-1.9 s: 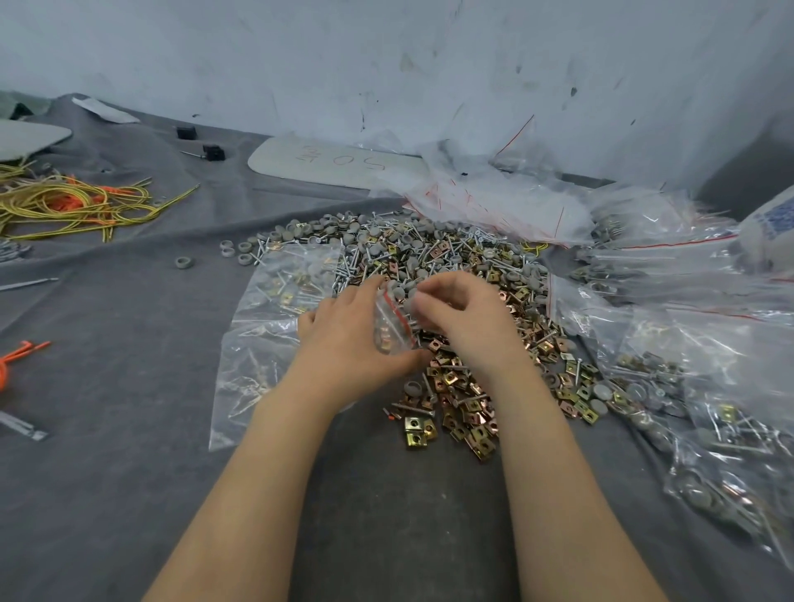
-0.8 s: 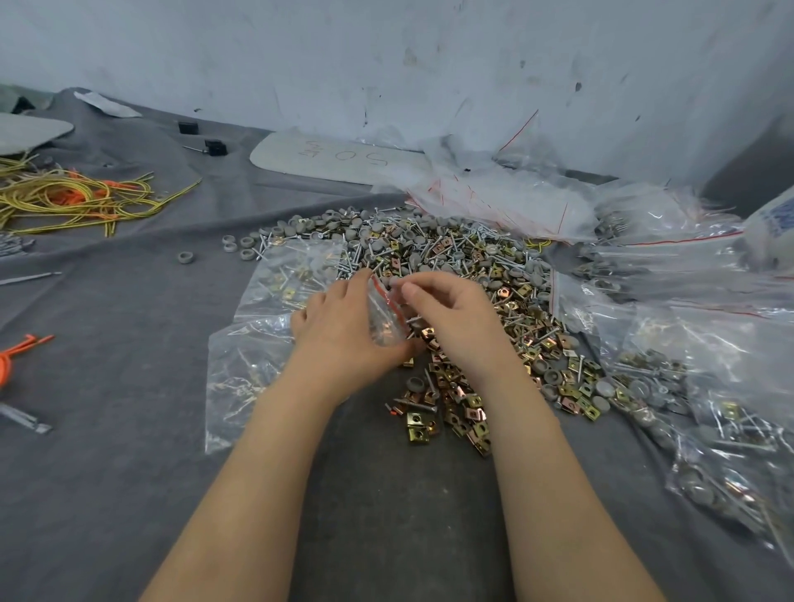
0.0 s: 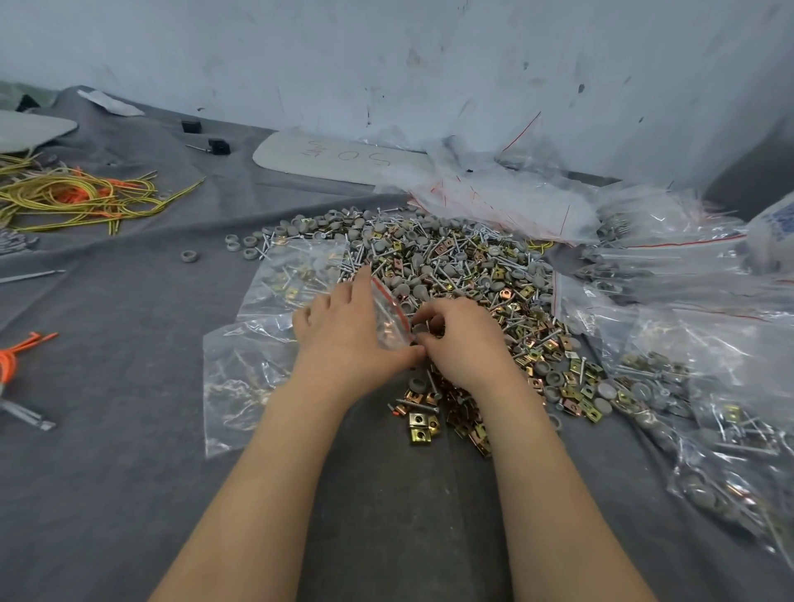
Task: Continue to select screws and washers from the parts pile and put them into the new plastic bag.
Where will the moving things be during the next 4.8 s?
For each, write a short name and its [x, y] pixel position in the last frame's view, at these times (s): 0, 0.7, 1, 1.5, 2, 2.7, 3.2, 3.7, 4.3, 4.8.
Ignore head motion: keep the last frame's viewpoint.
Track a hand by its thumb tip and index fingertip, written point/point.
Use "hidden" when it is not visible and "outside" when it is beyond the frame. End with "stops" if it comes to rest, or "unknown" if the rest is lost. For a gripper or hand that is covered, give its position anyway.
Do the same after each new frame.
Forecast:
left hand: [428, 343]/[364, 253] [436, 370]/[385, 246] [438, 350]/[374, 236] [417, 335]/[365, 237] [423, 339]/[365, 238] [421, 338]/[361, 238] [429, 335]/[367, 235] [430, 334]/[367, 237] [406, 300]/[333, 223] [414, 312]/[344, 231]
right hand: [412, 327]/[409, 317] [441, 285]/[439, 281] [438, 278]/[446, 272] [409, 303]/[406, 289] [406, 293]/[410, 288] [417, 294]/[423, 291] [476, 306]/[463, 290] [453, 278]/[461, 272] [403, 327]/[403, 311] [429, 293]/[430, 282]

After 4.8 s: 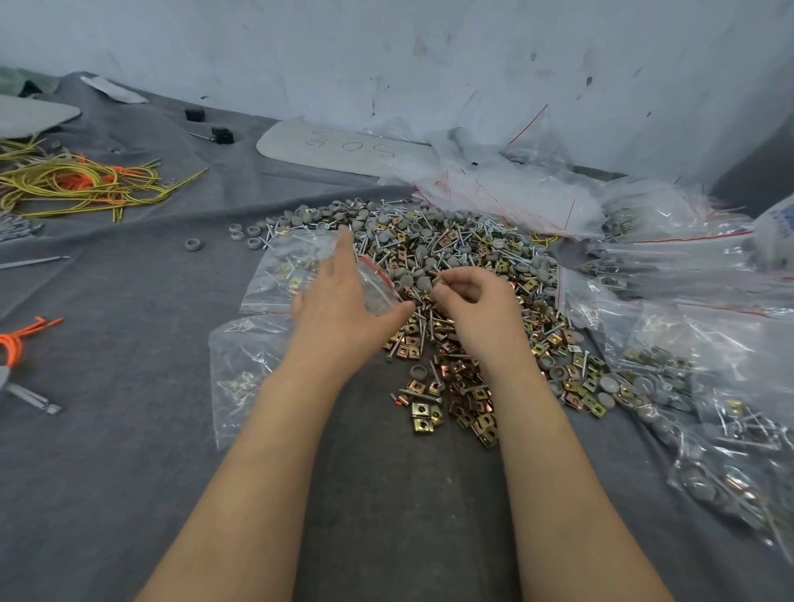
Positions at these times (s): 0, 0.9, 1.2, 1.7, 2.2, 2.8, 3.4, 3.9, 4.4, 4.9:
left hand: [418, 303]/[349, 221] [417, 302]/[348, 220] [426, 313]/[366, 228] [416, 299]/[349, 221] [424, 308]/[358, 225] [418, 296]/[346, 219] [428, 314]/[372, 228] [404, 285]/[334, 215] [432, 308]/[373, 226] [405, 282]/[334, 213]
right hand: [433, 284]/[434, 274] [406, 323]/[413, 320] [417, 279]/[419, 276] [403, 339]/[408, 336] [419, 283]/[426, 282] [382, 329]/[390, 323] [403, 273]/[404, 275] [371, 345]/[384, 345] [403, 275]/[393, 276] [391, 332]/[402, 323]

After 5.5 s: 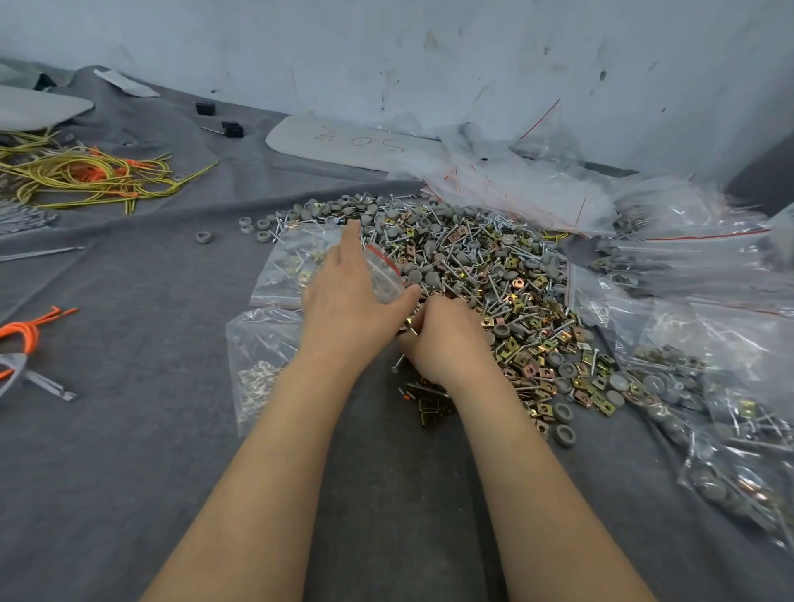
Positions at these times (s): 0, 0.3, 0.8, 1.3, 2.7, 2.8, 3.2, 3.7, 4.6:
left hand: [422, 286]/[353, 212] [431, 300]/[369, 220] [420, 287]/[355, 214] [414, 277]/[348, 210] [435, 302]/[374, 216] [436, 303]/[375, 217] [435, 302]/[378, 219] [444, 312]/[388, 222] [437, 303]/[377, 221]
right hand: [401, 332]/[417, 326] [428, 280]/[441, 276] [403, 326]/[414, 324] [398, 351]/[397, 351] [432, 297]/[437, 313] [450, 278]/[448, 291] [422, 324]/[428, 310] [452, 280]/[447, 270] [435, 305]/[442, 295]

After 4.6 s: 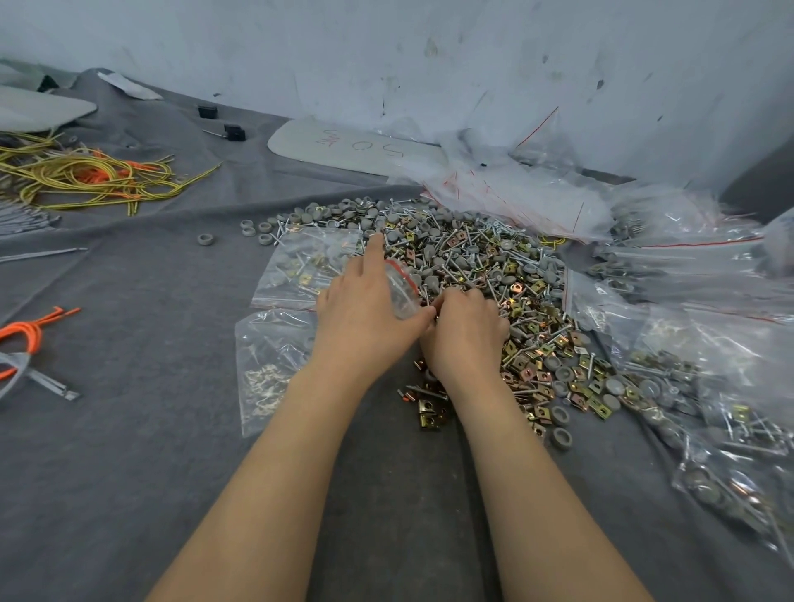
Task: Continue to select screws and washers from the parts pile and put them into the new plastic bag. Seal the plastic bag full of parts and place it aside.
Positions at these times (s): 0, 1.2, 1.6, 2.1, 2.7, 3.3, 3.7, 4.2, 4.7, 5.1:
clear zip bag with red seal: [303, 339] [302, 339] [302, 339] [300, 338] [297, 339] [301, 340] [300, 338] [300, 339] [330, 287] [426, 253]
left hand: [436, 307]/[378, 226] [435, 306]/[377, 224] [437, 308]/[380, 225] [433, 299]/[372, 222] [426, 290]/[361, 218] [435, 309]/[381, 224] [430, 293]/[368, 220] [435, 297]/[373, 219] [441, 268]/[349, 167] [368, 151]/[373, 158]
right hand: [434, 309]/[441, 299] [414, 331]/[437, 328] [439, 279]/[446, 279] [459, 258]/[438, 262] [405, 325]/[413, 311] [419, 264]/[403, 278] [406, 321]/[435, 322] [439, 272]/[433, 271] [398, 220]/[395, 248] [478, 118]/[471, 144]

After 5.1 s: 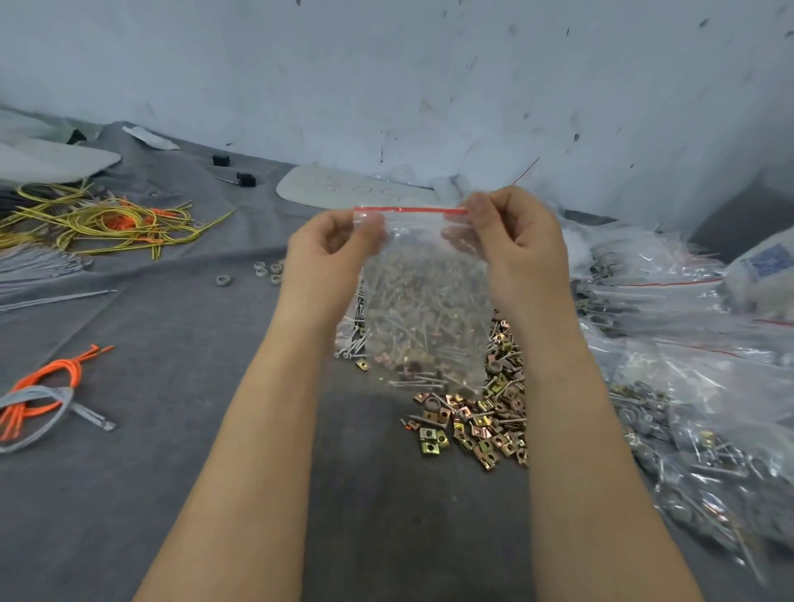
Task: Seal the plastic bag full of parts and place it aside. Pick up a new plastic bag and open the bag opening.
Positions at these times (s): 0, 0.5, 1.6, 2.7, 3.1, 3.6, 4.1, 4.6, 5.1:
clear zip bag with red seal: [426, 300] [438, 308] [451, 254] [652, 250] stops
smaller clear bag with a few parts: [345, 317] [345, 317] [345, 317] [345, 317] [310, 306] [387, 273] [380, 295] [409, 287] [410, 287]
left hand: [376, 215]/[380, 220] [453, 238]/[451, 247] [457, 157]/[460, 169] [588, 212]/[570, 202] [350, 234]/[348, 225] [439, 259]/[437, 268] [423, 308]/[429, 309] [436, 318]/[447, 317] [440, 322]/[445, 319]
right hand: [467, 192]/[462, 214] [456, 239]/[447, 236] [575, 237]/[579, 223] [574, 234]/[578, 221] [308, 330]/[302, 318] [447, 266]/[440, 272] [432, 313]/[424, 299] [432, 309]/[426, 301] [440, 314]/[428, 306]

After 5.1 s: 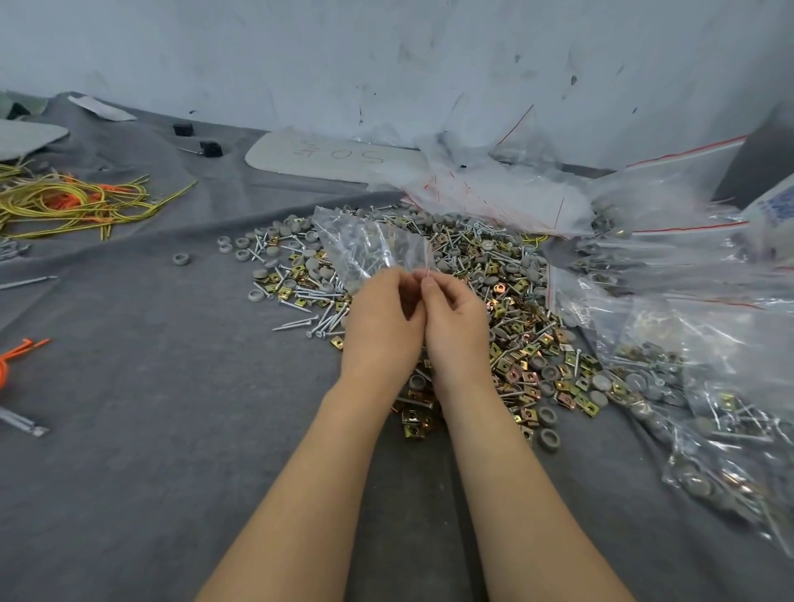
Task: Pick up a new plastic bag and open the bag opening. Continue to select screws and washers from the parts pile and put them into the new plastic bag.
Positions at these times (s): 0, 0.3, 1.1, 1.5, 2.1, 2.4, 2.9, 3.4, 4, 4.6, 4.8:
smaller clear bag with a few parts: [376, 248] [408, 252] [317, 344] [277, 352] [274, 355] [280, 358] [287, 354] [287, 352] [271, 363] [263, 373] [269, 373]
left hand: [422, 290]/[427, 287] [403, 275]/[401, 291] [453, 366]/[415, 253] [411, 352]/[371, 280] [403, 358]/[366, 272] [403, 357]/[361, 270] [413, 346]/[364, 247] [416, 332]/[383, 274] [403, 325]/[356, 283] [406, 352]/[353, 278] [408, 353]/[360, 278]
right hand: [422, 281]/[407, 273] [470, 273]/[446, 273] [392, 313]/[375, 328] [397, 439]/[424, 365] [445, 286]/[435, 282] [390, 341]/[384, 332] [369, 290]/[366, 308] [422, 311]/[420, 320] [429, 320]/[440, 299] [418, 306]/[411, 294] [402, 313]/[400, 298]

